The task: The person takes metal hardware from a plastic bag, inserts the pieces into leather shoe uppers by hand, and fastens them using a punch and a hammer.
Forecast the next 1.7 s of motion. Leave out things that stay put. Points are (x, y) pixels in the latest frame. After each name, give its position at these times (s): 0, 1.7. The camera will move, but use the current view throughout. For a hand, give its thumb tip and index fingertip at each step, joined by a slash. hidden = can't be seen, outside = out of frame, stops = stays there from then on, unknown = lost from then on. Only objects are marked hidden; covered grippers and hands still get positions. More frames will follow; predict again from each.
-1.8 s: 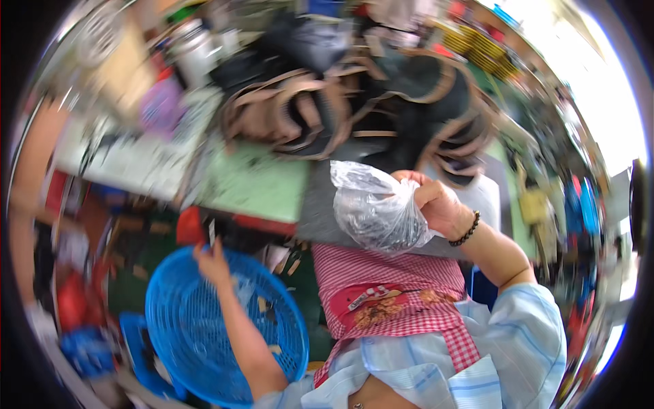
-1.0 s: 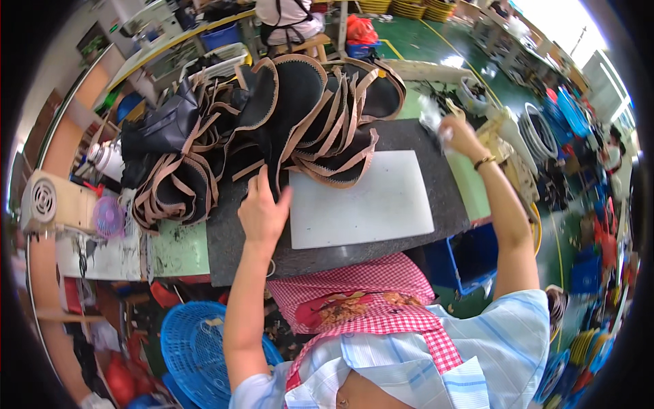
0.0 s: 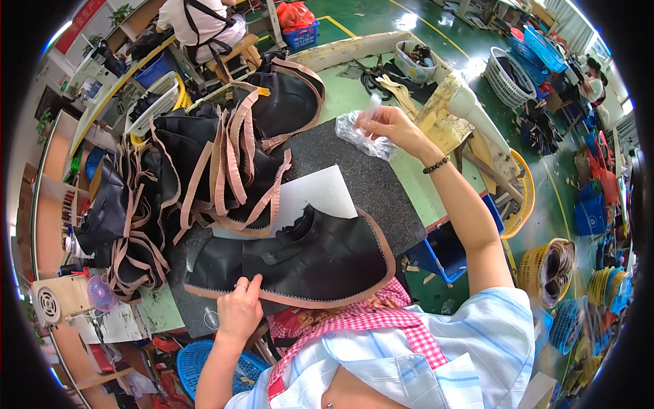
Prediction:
clear plastic bag of hardware: (363, 134) (206, 188)
black leather shoe upper: (296, 262) (182, 267)
left hand: (252, 295)/(259, 276) (274, 331)/(254, 310)
right hand: (362, 128)/(361, 129) (258, 357)/(211, 256)

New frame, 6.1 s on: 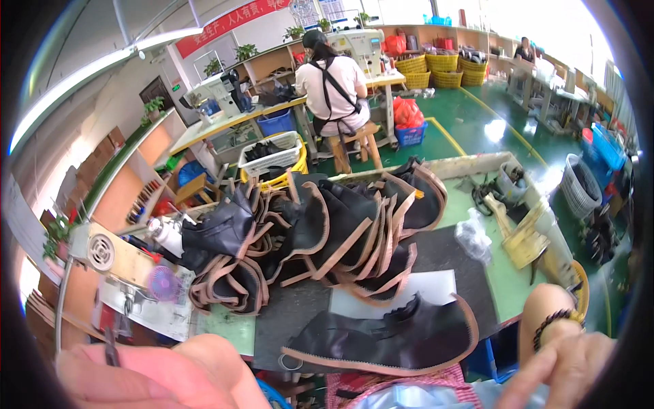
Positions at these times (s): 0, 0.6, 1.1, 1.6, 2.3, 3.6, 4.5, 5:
clear plastic bag of hardware: (473, 237) (473, 237) (473, 237) (459, 239) (455, 249) (453, 234) (451, 247) (448, 247)
left hand: outside outside/(155, 403) (186, 392)/(275, 389) (432, 258)/(433, 244) (444, 252)/(442, 247) (440, 237)/(438, 232) (429, 238)/(430, 238) (425, 241)/(425, 238)

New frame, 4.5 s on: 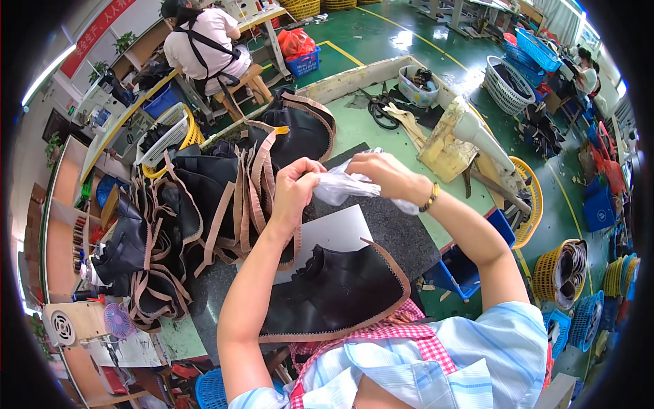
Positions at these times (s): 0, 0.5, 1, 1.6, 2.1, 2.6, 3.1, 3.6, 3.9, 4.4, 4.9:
clear plastic bag of hardware: (345, 185) (344, 184) (358, 166) (346, 168) (344, 172) (350, 165) (353, 171) (351, 166) (346, 170) stops
small metal hardware piece: hidden hidden hidden hidden hidden hidden hidden hidden hidden (320, 253) (307, 282)
left hand: (319, 177)/(320, 178) (314, 183)/(312, 180) (333, 188)/(327, 184) (316, 191)/(324, 185) (318, 192)/(319, 192) (318, 183)/(324, 172) (321, 180)/(322, 178) (319, 185)/(324, 176) (321, 204)/(320, 193) (314, 256)/(315, 251) (302, 278)/(303, 283)
right hand: (360, 181)/(350, 172) (346, 194)/(341, 178) (349, 202)/(337, 155) (365, 169)/(353, 143) (346, 174)/(339, 161) (373, 166)/(366, 152) (382, 165)/(376, 162) (367, 159)/(364, 151) (364, 162)/(368, 157) (330, 260)/(329, 253) (322, 285)/(312, 278)

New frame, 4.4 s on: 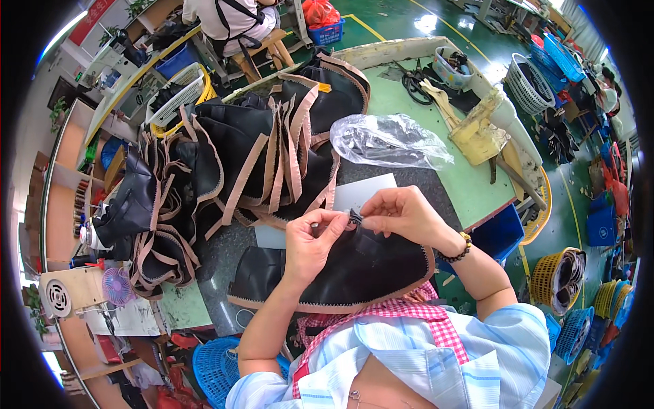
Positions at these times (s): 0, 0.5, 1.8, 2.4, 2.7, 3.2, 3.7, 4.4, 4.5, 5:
thin metal punch: hidden (304, 260) (315, 261) (307, 280) (320, 283) hidden hidden (262, 275) (273, 258) (287, 263)
wooden-handled hammer: (513, 175) (513, 175) (513, 175) (513, 175) (513, 175) (513, 175) (513, 175) (520, 188) (510, 198) (352, 267)
small metal hardware piece: (354, 218) (338, 247) (353, 260) (347, 281) (355, 285) (336, 286) (368, 194) stops
left hand: (349, 220)/(350, 215) (333, 243)/(334, 248) (344, 248)/(345, 253) (333, 280)/(338, 279) (346, 292)/(355, 274) (328, 280)/(328, 276) (292, 279)/(304, 271) (275, 270)/(278, 266) (287, 258)/(287, 256) (303, 261)/(300, 260)
right hand: (366, 225)/(364, 218) (356, 252)/(347, 243) (360, 258)/(360, 255) (362, 272)/(362, 270) (359, 264)/(359, 271) (351, 279)/(348, 278) (432, 190)/(433, 179) (522, 205)/(524, 204) (503, 223)/(502, 220) (367, 278)/(381, 266)

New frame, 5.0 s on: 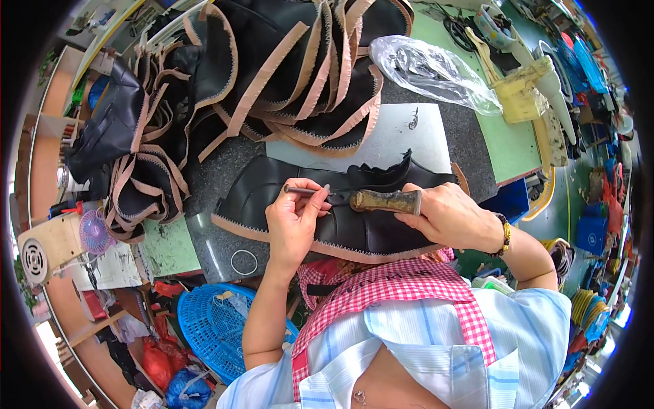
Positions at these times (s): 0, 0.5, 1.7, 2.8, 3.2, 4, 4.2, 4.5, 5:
black leather shoe upper: (342, 217) (342, 217) (342, 217) (342, 217) (342, 217) (342, 217) (342, 217) (354, 206) (354, 210)
thin metal punch: (305, 191) (313, 194) hidden (322, 189) (320, 189) (284, 215) hidden hidden hidden
wooden-handled hammer: (390, 202) (391, 187) (378, 183) (403, 191) (476, 144) (430, 88) (440, 81) (427, 93) (440, 96)
left hand: (325, 190)/(320, 189) (329, 192)/(325, 191) (334, 190)/(332, 187) (341, 188)/(338, 188) (338, 188)/(334, 188) (303, 209)/(299, 205) (297, 208)/(304, 201) (327, 261)/(326, 219) (337, 243)/(343, 211)
right hand: (404, 218)/(419, 206) (406, 211)/(423, 197) (407, 213)/(412, 191) (415, 213)/(431, 202) (459, 177)/(456, 147) (426, 120)/(429, 108) (445, 96)/(450, 90) (425, 106)/(432, 96) (418, 137)/(420, 132)

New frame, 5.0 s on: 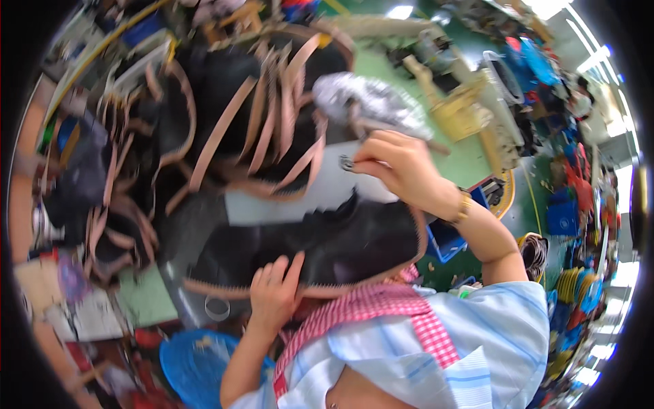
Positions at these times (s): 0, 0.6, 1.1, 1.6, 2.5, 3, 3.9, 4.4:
black leather shoe upper: (312, 251) (296, 258) (290, 252) (288, 248) (307, 256) (313, 257) (309, 259) (306, 259)
thin metal punch: hidden hidden hidden hidden hidden (258, 271) (264, 259) (262, 256)
small metal hardware piece: (347, 164) (298, 245) (303, 240) (306, 240) (306, 241) (298, 242) (296, 241) (297, 249)
left hand: (301, 283)/(301, 253) (300, 283)/(300, 259) (304, 280)/(302, 255) (299, 278)/(304, 243) (286, 275)/(299, 242) (295, 287)/(283, 256) (286, 250)/(283, 248) (277, 249)/(276, 247)
right hand: (359, 177)/(361, 171) (317, 243)/(317, 240) (318, 233)/(321, 234) (323, 239)/(323, 231) (320, 235)/(317, 230) (313, 238)/(312, 230) (313, 231)/(308, 227) (295, 240)/(296, 232)

